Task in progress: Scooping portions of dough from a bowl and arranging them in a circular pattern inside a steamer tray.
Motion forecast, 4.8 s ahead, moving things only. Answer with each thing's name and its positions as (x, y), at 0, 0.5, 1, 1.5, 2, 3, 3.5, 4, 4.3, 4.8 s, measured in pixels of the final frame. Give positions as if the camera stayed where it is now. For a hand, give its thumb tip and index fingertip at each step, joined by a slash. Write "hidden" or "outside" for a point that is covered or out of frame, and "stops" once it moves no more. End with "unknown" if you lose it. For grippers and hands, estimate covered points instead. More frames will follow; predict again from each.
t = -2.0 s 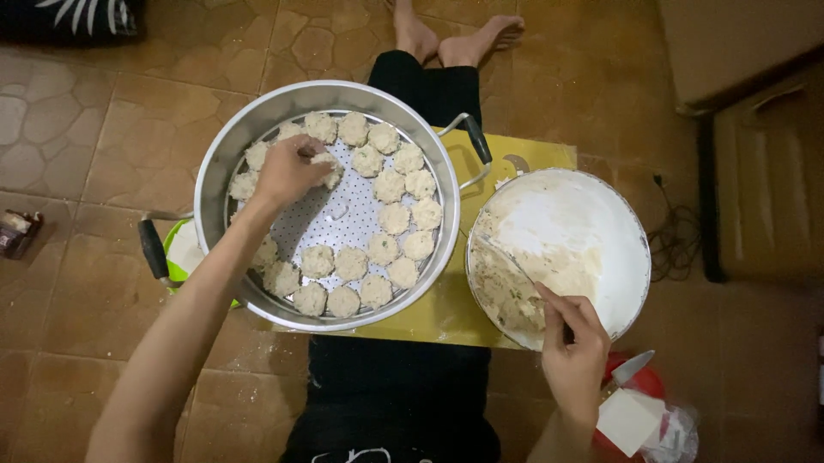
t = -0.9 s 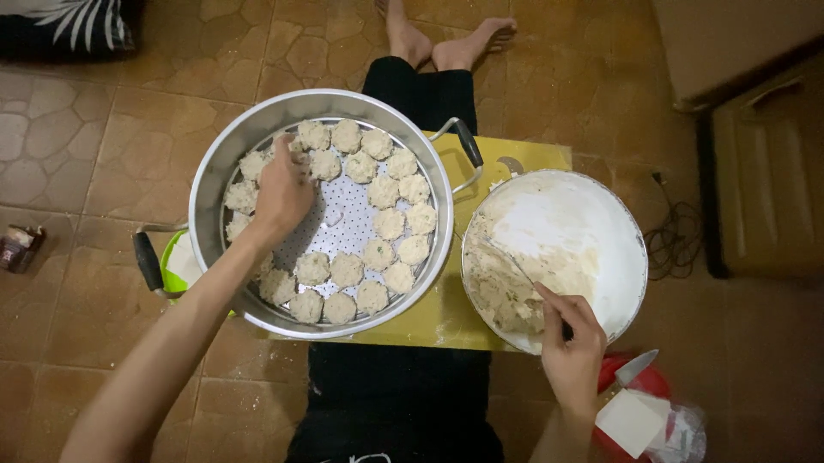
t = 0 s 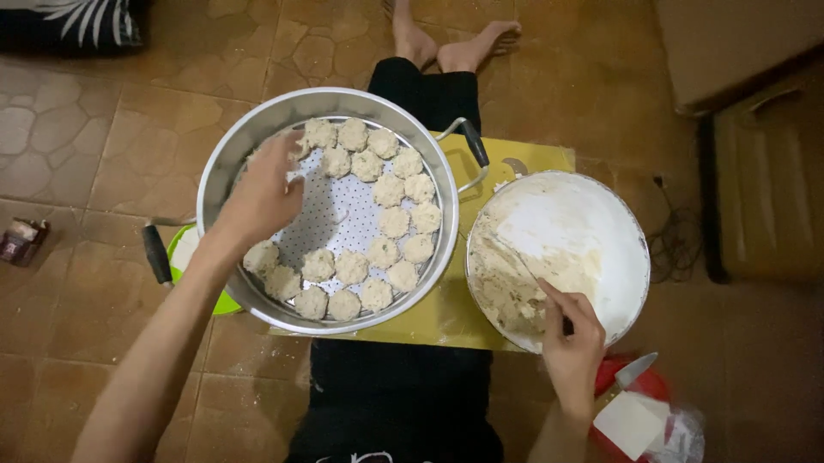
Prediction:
metal fork: (525, 266) (625, 301) (642, 327) (634, 324) (634, 308) (555, 261) (569, 264) (553, 317) (553, 317) (585, 330)
square dumpling wrapper with filling: hidden hidden hidden (283, 219) (193, 279) (481, 309) (479, 309) (504, 297) (514, 290) (502, 278)
left hand: (295, 183)/(304, 137) (192, 207)/(186, 204) (328, 220)/(310, 213) (283, 216)/(281, 221) (186, 302)/(160, 237) (495, 327)/(487, 279) (489, 323)/(483, 275) (486, 269)/(512, 252) (508, 278)/(519, 247) (503, 272)/(501, 235)
right hand: (551, 304)/(544, 279) (643, 348)/(639, 326) (656, 374)/(654, 353) (646, 370)/(644, 348) (657, 343)/(644, 327) (565, 261)/(565, 272) (581, 269)/(578, 275) (573, 342)/(560, 330) (578, 344)/(564, 330) (619, 365)/(608, 346)

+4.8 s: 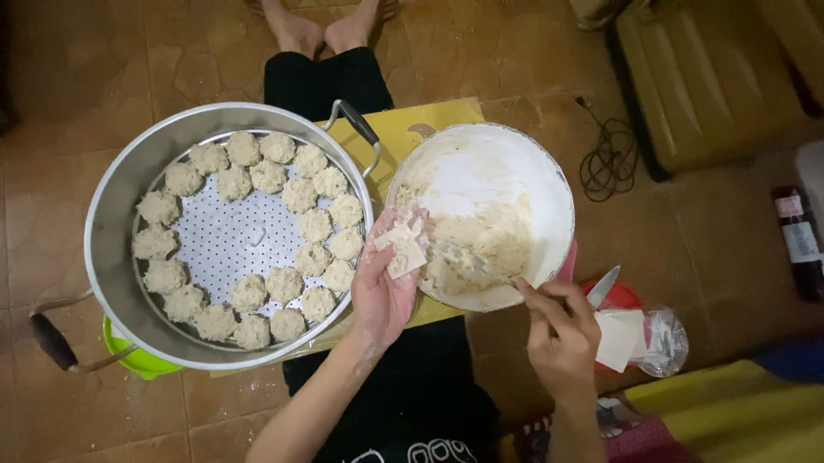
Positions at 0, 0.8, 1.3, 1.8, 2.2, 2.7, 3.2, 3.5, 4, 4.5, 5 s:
metal fork: (500, 274) (500, 269) (502, 189) (467, 199) (460, 207) (491, 212) (477, 197) (463, 208) (506, 211) (525, 203) (468, 248)
square dumpling wrapper with filling: (402, 250) (402, 243) (390, 227) (380, 229) (380, 230) (383, 228) (381, 227) (380, 225) (381, 219) (383, 218) (413, 230)
left hand: (395, 244)/(393, 206) (400, 244)/(398, 202) (376, 235)/(376, 185) (352, 236)/(356, 189) (354, 239)/(354, 188) (357, 227)/(360, 183) (360, 228)/(358, 184) (359, 228)/(356, 183) (365, 222)/(357, 176) (366, 221)/(362, 174) (397, 213)/(413, 184)
right hand: (540, 298)/(521, 283) (538, 292)/(526, 277) (529, 202)/(522, 199) (490, 202)/(477, 204) (478, 206)/(468, 208) (510, 218)/(498, 217) (488, 208)/(491, 209) (483, 261)/(473, 227) (526, 228)/(521, 225) (558, 221)/(536, 211) (496, 263)/(475, 253)

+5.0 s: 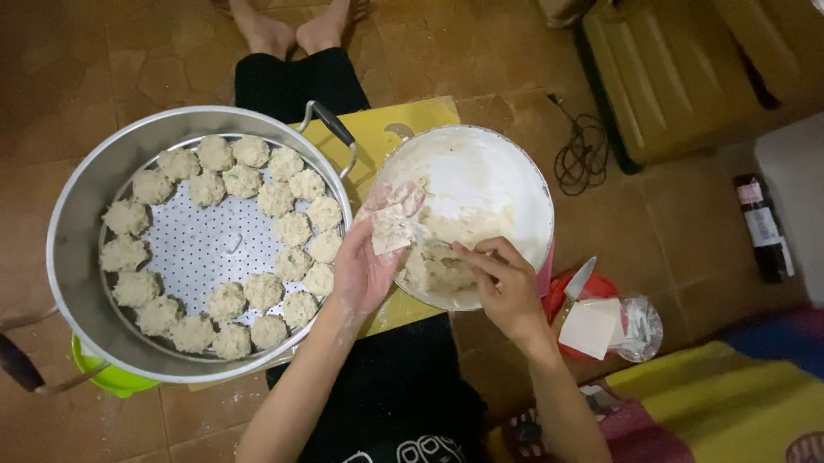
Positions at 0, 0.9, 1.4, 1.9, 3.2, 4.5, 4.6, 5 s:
metal fork: (447, 244) (471, 249) (449, 255) (453, 260) (474, 195) (457, 210) (467, 198) (458, 197)
left hand: (374, 212)/(389, 183) (384, 219)/(382, 186) (374, 218)/(376, 186) (374, 221)/(380, 188) (373, 220)/(370, 186) (342, 218)/(363, 180) stops
right hand: (474, 258)/(454, 249) (510, 266)/(488, 256) (488, 272)/(466, 269) (488, 286)/(468, 269) (497, 208)/(483, 200) (476, 215)/(463, 214) (488, 207)/(474, 202) (485, 216)/(465, 203)

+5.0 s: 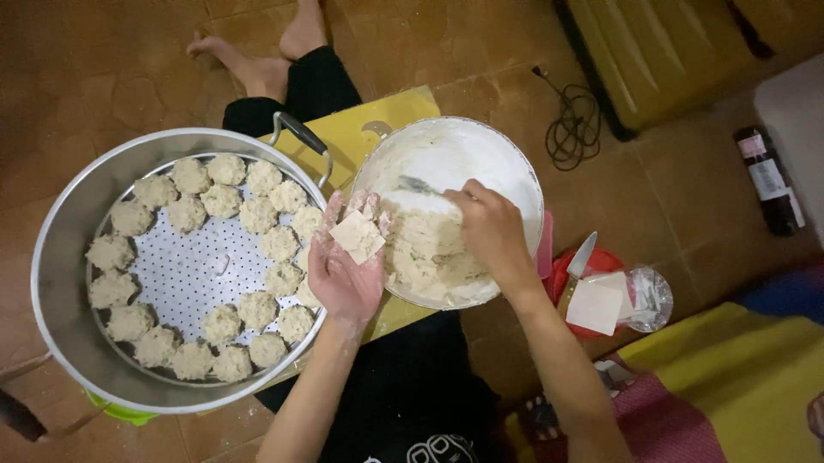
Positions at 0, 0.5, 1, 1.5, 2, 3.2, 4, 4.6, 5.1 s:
metal fork: (438, 193) (469, 182) (431, 200) (433, 203) (464, 196) (429, 213) (442, 238) (450, 252) (449, 259)
square dumpling wrapper with filling: (358, 237) (358, 238) (356, 234) (356, 233) (357, 234) (350, 231) (380, 233) (378, 232) (370, 230)
left hand: (316, 232)/(334, 189) (316, 233)/(334, 189) (316, 229)/(333, 185) (316, 230)/(334, 187) (314, 231)/(333, 187) (298, 245)/(316, 191) (348, 219)/(369, 184) (368, 226)/(375, 195) (380, 226)/(374, 203)
right hand: (467, 209)/(446, 199) (490, 196)/(474, 186) (456, 202)/(441, 203) (459, 211)/(439, 209) (483, 210)/(473, 206) (447, 210)/(436, 215) (476, 252)/(454, 244) (486, 269)/(457, 259) (494, 279)/(467, 273)

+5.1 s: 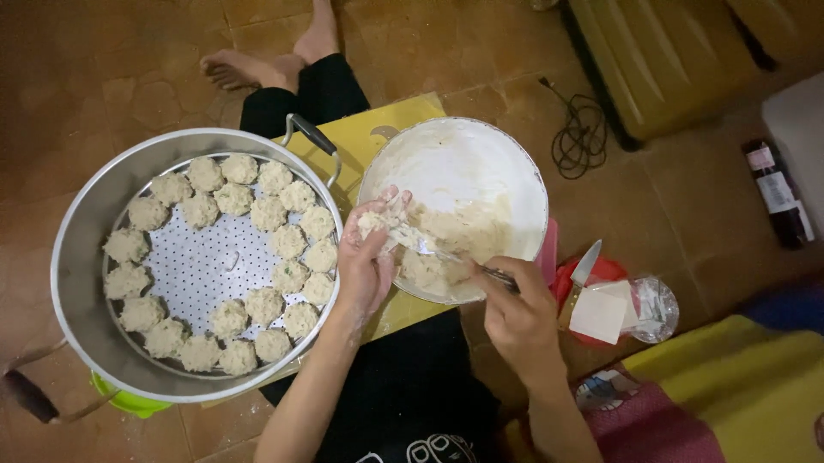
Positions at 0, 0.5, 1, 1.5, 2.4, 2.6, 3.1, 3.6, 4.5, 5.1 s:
metal fork: (453, 257) (456, 252) (451, 244) (458, 252) (466, 250) (460, 241) (457, 238) (457, 235) (467, 253) (478, 250)
left hand: (387, 224)/(383, 201) (374, 229)/(378, 190) (357, 234)/(374, 187) (348, 215)/(363, 183) (353, 214)/(374, 179) (353, 217)/(375, 183) (357, 215)/(383, 187) (350, 213)/(372, 184) (349, 219)/(370, 182) (372, 214)/(376, 186)
right hand: (497, 278)/(471, 271) (494, 272)/(470, 265) (495, 268)/(466, 256) (500, 271)/(472, 262) (507, 273)/(484, 261) (500, 268)/(477, 255) (491, 265)/(466, 251) (499, 262)/(466, 244) (504, 274)/(484, 255) (513, 269)/(492, 259)

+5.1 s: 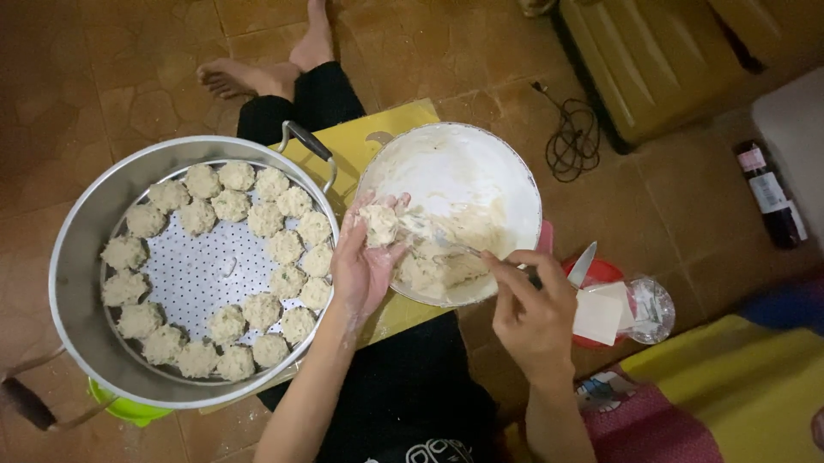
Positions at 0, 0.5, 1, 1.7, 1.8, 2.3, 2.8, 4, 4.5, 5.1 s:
metal fork: (471, 252) (494, 222) (455, 222) (464, 227) (450, 225) (445, 237) (446, 241) (430, 238) (423, 251) (435, 235)
left hand: (366, 218)/(370, 191) (335, 213)/(361, 182) (330, 218)/(351, 182) (352, 218)/(376, 191) (356, 216)/(381, 192) (372, 221)/(378, 199) (353, 210)/(371, 188) (345, 220)/(373, 190) (341, 223)/(368, 190) (331, 224)/(351, 185)
right hand: (505, 270)/(485, 261) (528, 247)/(509, 233) (478, 226)/(466, 229) (493, 239)/(474, 231) (485, 244)/(461, 234) (488, 256)/(458, 243) (484, 260)/(458, 253) (483, 259)/(447, 248) (467, 279)/(429, 265) (488, 273)/(459, 256)

